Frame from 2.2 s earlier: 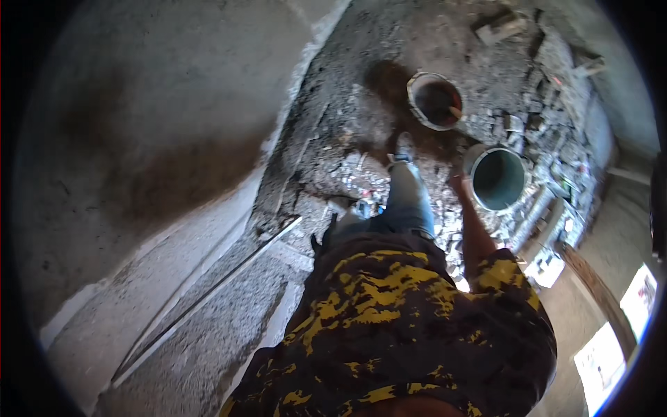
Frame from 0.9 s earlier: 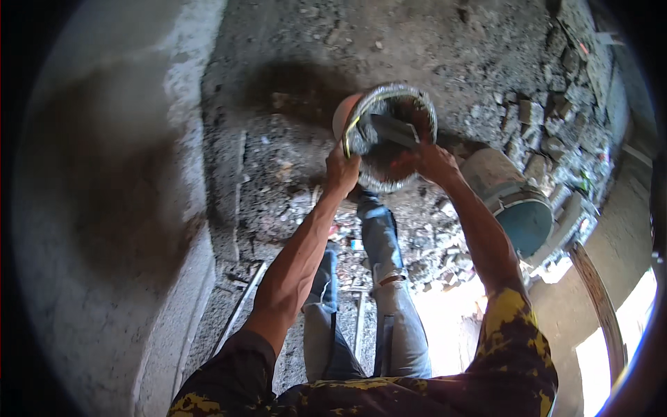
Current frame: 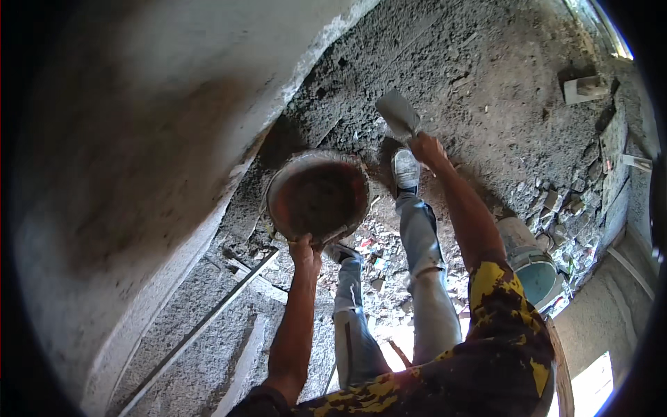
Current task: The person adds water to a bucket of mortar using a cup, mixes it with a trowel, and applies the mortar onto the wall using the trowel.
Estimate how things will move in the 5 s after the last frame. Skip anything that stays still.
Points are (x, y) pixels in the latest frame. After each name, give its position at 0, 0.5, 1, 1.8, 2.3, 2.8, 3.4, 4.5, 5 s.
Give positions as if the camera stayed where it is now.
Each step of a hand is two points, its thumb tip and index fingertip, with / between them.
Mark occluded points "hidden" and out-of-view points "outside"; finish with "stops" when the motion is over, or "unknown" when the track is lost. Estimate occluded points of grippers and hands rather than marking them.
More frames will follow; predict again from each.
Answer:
orange mortar bucket: (318, 198) (330, 170) (325, 161) (325, 161) (320, 167) (321, 163) (322, 170) (375, 269) (463, 222)
trowel with wooden handle: (402, 119) (359, 87) (347, 102) (363, 83) (337, 133) (338, 110) (343, 143) (456, 246) (456, 246)
left hand: (311, 234)/(299, 222) (332, 213)/(323, 207) (328, 199)/(324, 197) (327, 200)/(324, 197) (323, 201)/(321, 198) (322, 200)/(320, 196) (327, 199)/(323, 195) (318, 267)/(309, 254) (411, 228)/(410, 221)
right hand: (413, 139)/(418, 137) (367, 98)/(373, 99) (368, 124)/(372, 121) (370, 87)/(375, 88) (367, 139)/(371, 137) (347, 117)/(354, 115) (356, 155)/(360, 148) (504, 308)/(506, 303) (511, 235)/(514, 230)

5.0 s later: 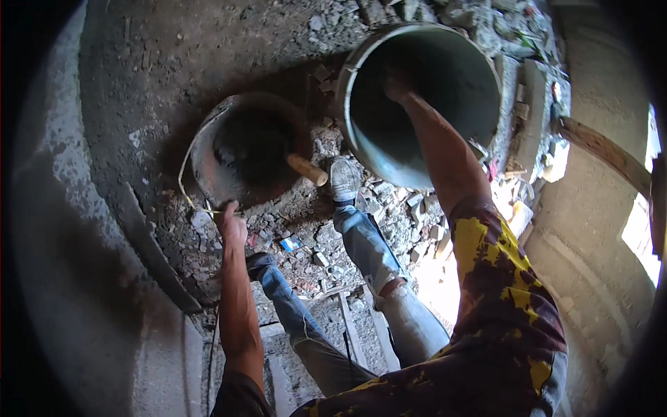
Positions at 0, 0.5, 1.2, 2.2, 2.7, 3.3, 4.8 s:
orange mortar bucket: (251, 152) (254, 170) stops
translucent plastic cup: hidden (411, 95) (282, 239) (404, 162) (446, 136) (375, 216) hidden
left hand: (237, 206)/(236, 199) (249, 263)/(236, 256) (235, 294)/(229, 283) (284, 250)/(279, 243) (266, 243)/(257, 232) (250, 241)/(241, 233) (271, 339)/(254, 333)
right hand: (389, 82)/(389, 73) (417, 104)/(420, 96) (292, 244)/(295, 230) (385, 105)/(389, 101) (455, 150)/(459, 139) (388, 219)/(389, 200) (275, 171)/(282, 156)

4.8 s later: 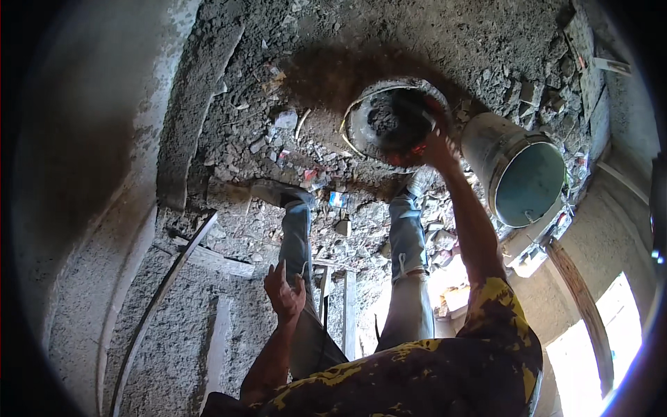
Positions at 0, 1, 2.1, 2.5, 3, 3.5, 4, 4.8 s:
orange mortar bucket: (397, 122) (397, 122) (397, 123) (393, 141) (325, 206) (206, 271) (166, 296) (120, 264)
trowel with wooden handle: (425, 127) (418, 131) (420, 139) (403, 161) (359, 175) (284, 179) (174, 240) (184, 128)
left hand: (295, 277)/(282, 262) (301, 270)/(289, 259) (370, 150)/(365, 149) (366, 169)/(360, 168) (294, 244)/(288, 234) (235, 288)/(230, 286) (201, 319)/(194, 302) (198, 331)/(196, 304)
right hand: (418, 135)/(428, 128) (409, 144)/(409, 139) (420, 150)/(420, 149) (385, 170)/(383, 176) (357, 200)/(360, 195) (318, 198)/(322, 191) (218, 268)/(211, 254) (200, 125)/(218, 109)

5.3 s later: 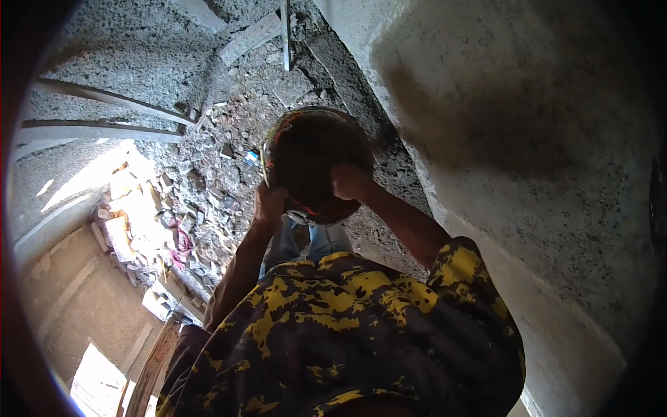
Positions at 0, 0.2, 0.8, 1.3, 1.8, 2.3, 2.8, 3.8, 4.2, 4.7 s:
orange mortar bucket: (318, 165) (297, 175) (257, 204) (239, 208) (244, 212) (233, 206) (232, 204) (272, 181) (311, 166) (283, 177)
trowel with wooden handle: (331, 172) (318, 153) (294, 194) (258, 196) (303, 216) (259, 201) (282, 200) (373, 93) (343, 146) (295, 187)
left hand: (287, 191)/(288, 184) (271, 204)/(274, 192) (237, 232)/(241, 219) (228, 236)/(229, 225) (233, 235)/(233, 222) (220, 237)/(222, 224) (223, 233)/(222, 215) (258, 214)/(260, 211) (290, 195)/(288, 189) (264, 209)/(261, 203)
right hand: (339, 187)/(344, 188) (335, 178)/(336, 178) (300, 203)/(300, 197) (269, 196)/(272, 194) (299, 222)/(296, 219) (263, 209)/(267, 202) (290, 206)/(289, 202) (384, 123)/(380, 126) (370, 159)/(371, 153) (320, 207)/(322, 197)

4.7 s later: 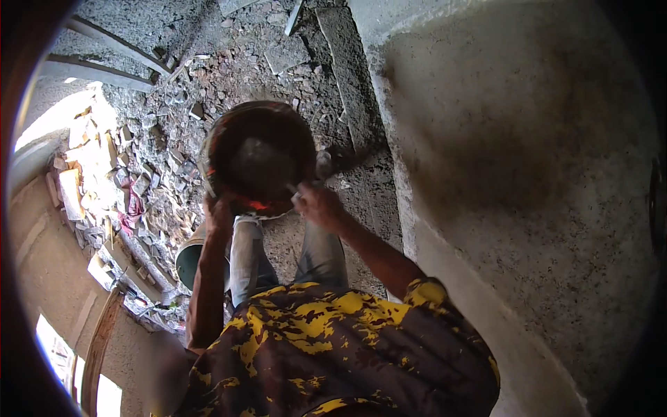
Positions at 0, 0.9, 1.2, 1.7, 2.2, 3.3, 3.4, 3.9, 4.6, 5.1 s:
orange mortar bucket: (260, 158) (301, 184) (278, 189) (254, 203) (313, 213) (320, 223) (313, 226) (233, 234) (300, 240) (293, 253)
trowel with wooden handle: (271, 172) (323, 185) (291, 205) (439, 149) (331, 204) (335, 216) (329, 223) (288, 252) (304, 232) (317, 241)
left hand: (230, 194)/(228, 185) (267, 216)/(265, 203) (249, 221)/(247, 212) (235, 235)/(228, 224) (285, 237)/(283, 225) (294, 243)/(292, 234) (284, 247)/(284, 240) (215, 270)/(208, 256) (273, 268)/(269, 251) (271, 282)/(261, 259)
right hand: (297, 202)/(301, 190) (331, 197)/(332, 190) (318, 231)/(322, 224) (441, 185)/(442, 185) (342, 227)/(341, 223) (344, 227)/(346, 224) (337, 230)/(341, 226) (335, 272)/(326, 262) (326, 248)/(329, 242) (333, 241)/(334, 235)

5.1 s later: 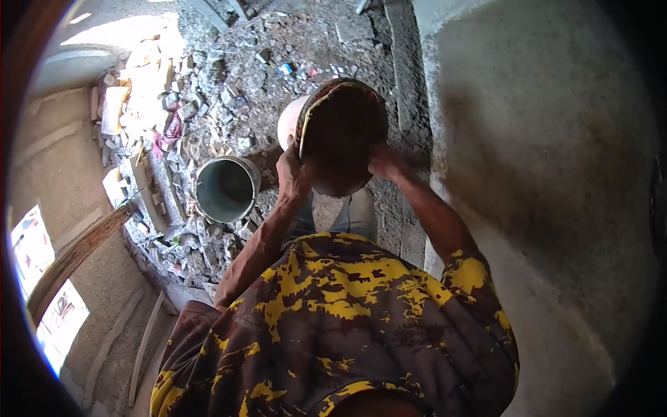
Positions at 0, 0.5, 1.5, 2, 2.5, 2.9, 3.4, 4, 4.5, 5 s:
orange mortar bucket: (338, 137) (297, 134) (311, 117) (311, 111) (367, 96) (321, 93) (340, 103) (324, 93) (318, 108) (319, 113)
trowel with wooden handle: (356, 158) (310, 145) (323, 138) (521, 77) (380, 110) (422, 56) (375, 95) (359, 76) (394, 79) (329, 136)
left hand: (306, 160)/(303, 138) (258, 172)/(257, 159) (268, 150)/(271, 139) (276, 139)/(275, 128) (329, 122)/(329, 111) (292, 124)/(291, 114) (308, 130)/(305, 113) (295, 125)/(292, 115) (288, 137)/(286, 125) (281, 147)/(279, 132)
right hand: (373, 161)/(375, 156) (343, 172)/(343, 162) (357, 170)/(355, 165) (522, 124)/(523, 120) (400, 133)/(406, 132) (450, 75)/(444, 83) (403, 115)/(407, 120) (391, 100)/(384, 102) (422, 109)/(420, 107) (358, 154)/(359, 147)

